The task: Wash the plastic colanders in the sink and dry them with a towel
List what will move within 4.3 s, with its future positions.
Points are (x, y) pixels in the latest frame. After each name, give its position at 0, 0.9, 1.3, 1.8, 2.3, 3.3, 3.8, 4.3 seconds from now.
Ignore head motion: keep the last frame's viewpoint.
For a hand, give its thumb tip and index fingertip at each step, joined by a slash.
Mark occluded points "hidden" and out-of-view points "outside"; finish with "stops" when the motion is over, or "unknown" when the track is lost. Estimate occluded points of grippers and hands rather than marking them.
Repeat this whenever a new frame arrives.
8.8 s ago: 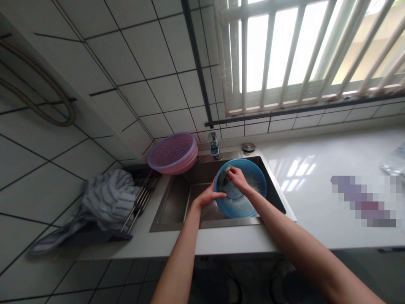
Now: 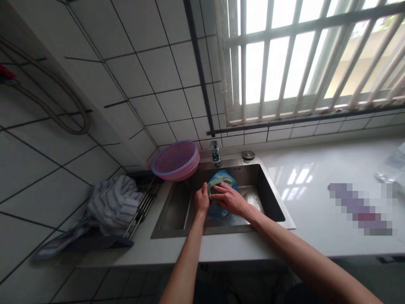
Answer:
blue plastic colander: (221, 195) (225, 194) (223, 195) (221, 192) (222, 193) (215, 186) (219, 189) (223, 196)
green dishcloth: (218, 184) (235, 179) (218, 184) (236, 176) (225, 178) (239, 182) (240, 175) (231, 175)
left hand: (207, 182)/(210, 194) (209, 183)/(209, 197) (206, 182)/(209, 195) (200, 183)/(202, 197) (204, 182)/(206, 196) (188, 183)/(199, 189) (195, 181)/(203, 190) (201, 182)/(206, 195)
right hand: (220, 198)/(209, 196) (236, 178)/(231, 174) (217, 201)/(208, 197) (235, 177)/(231, 180) (225, 188)/(219, 183) (238, 178)/(236, 184) (240, 174)/(235, 177) (231, 181)/(226, 177)

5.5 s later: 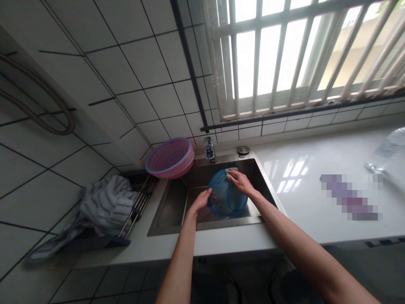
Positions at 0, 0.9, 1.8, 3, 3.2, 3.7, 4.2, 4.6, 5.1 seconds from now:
blue plastic colander: (227, 193) (220, 196) (219, 195) (222, 196) (225, 192) (219, 198) (225, 190) (221, 193) (219, 194)
green dishcloth: (230, 173) (218, 177) (214, 179) (219, 175) (227, 171) (216, 181) (229, 170) (221, 171) (213, 177)
left hand: (213, 186)/(215, 193) (208, 181)/(213, 187) (203, 179)/(207, 189) (207, 181)/(211, 190) (211, 182)/(215, 192) (206, 181)/(210, 189) (213, 184)/(217, 190) (207, 181)/(213, 186) (204, 180)/(209, 185)
right hand: (228, 176)/(225, 172) (216, 189)/(210, 185) (213, 191)/(207, 187) (218, 185)/(213, 182) (226, 176)/(221, 173) (212, 197)/(205, 194) (226, 174)/(222, 171) (220, 180)/(214, 177) (212, 193)/(205, 189)

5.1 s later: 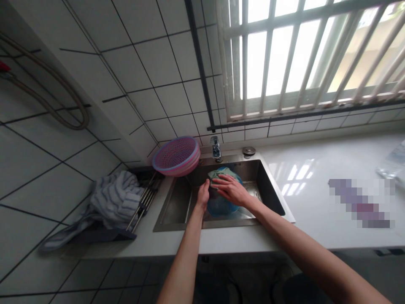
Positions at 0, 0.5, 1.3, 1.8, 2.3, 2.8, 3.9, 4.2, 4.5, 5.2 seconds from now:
right hand: (218, 192)/(211, 187) (214, 201)/(207, 200) (222, 185)/(217, 180) (223, 184)/(217, 180) (221, 187)/(214, 182) (219, 189)/(212, 183) (225, 182)/(219, 177) (225, 183)/(219, 176) (214, 200)/(205, 200) (225, 183)/(217, 178)

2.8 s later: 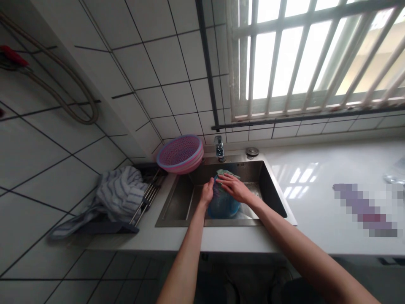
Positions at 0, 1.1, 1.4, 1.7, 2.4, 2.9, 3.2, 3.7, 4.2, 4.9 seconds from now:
blue plastic colander: (224, 197) (224, 193) (225, 193) (222, 192) (226, 192) (220, 193) (224, 194) (224, 188) (218, 185) (218, 186)
green dishcloth: (225, 175) (224, 177) (226, 176) (221, 178) (227, 173) (218, 181) (223, 180) (228, 174) (230, 172) (226, 173)
left hand: (215, 177)/(217, 187) (217, 177)/(217, 187) (215, 177)/(215, 187) (208, 175)/(210, 184) (212, 177)/(214, 185) (202, 176)/(206, 182) (208, 175)/(211, 182) (214, 177)/(213, 185) (205, 175)/(207, 183) (199, 176)/(204, 181)
right hand: (221, 188)/(214, 182) (227, 181)/(221, 176) (227, 182)/(222, 175) (216, 199)/(207, 198) (227, 182)/(219, 177) (216, 202)/(202, 199) (219, 195)/(206, 192) (226, 175)/(223, 168) (228, 174)/(230, 164) (227, 178)/(222, 177)

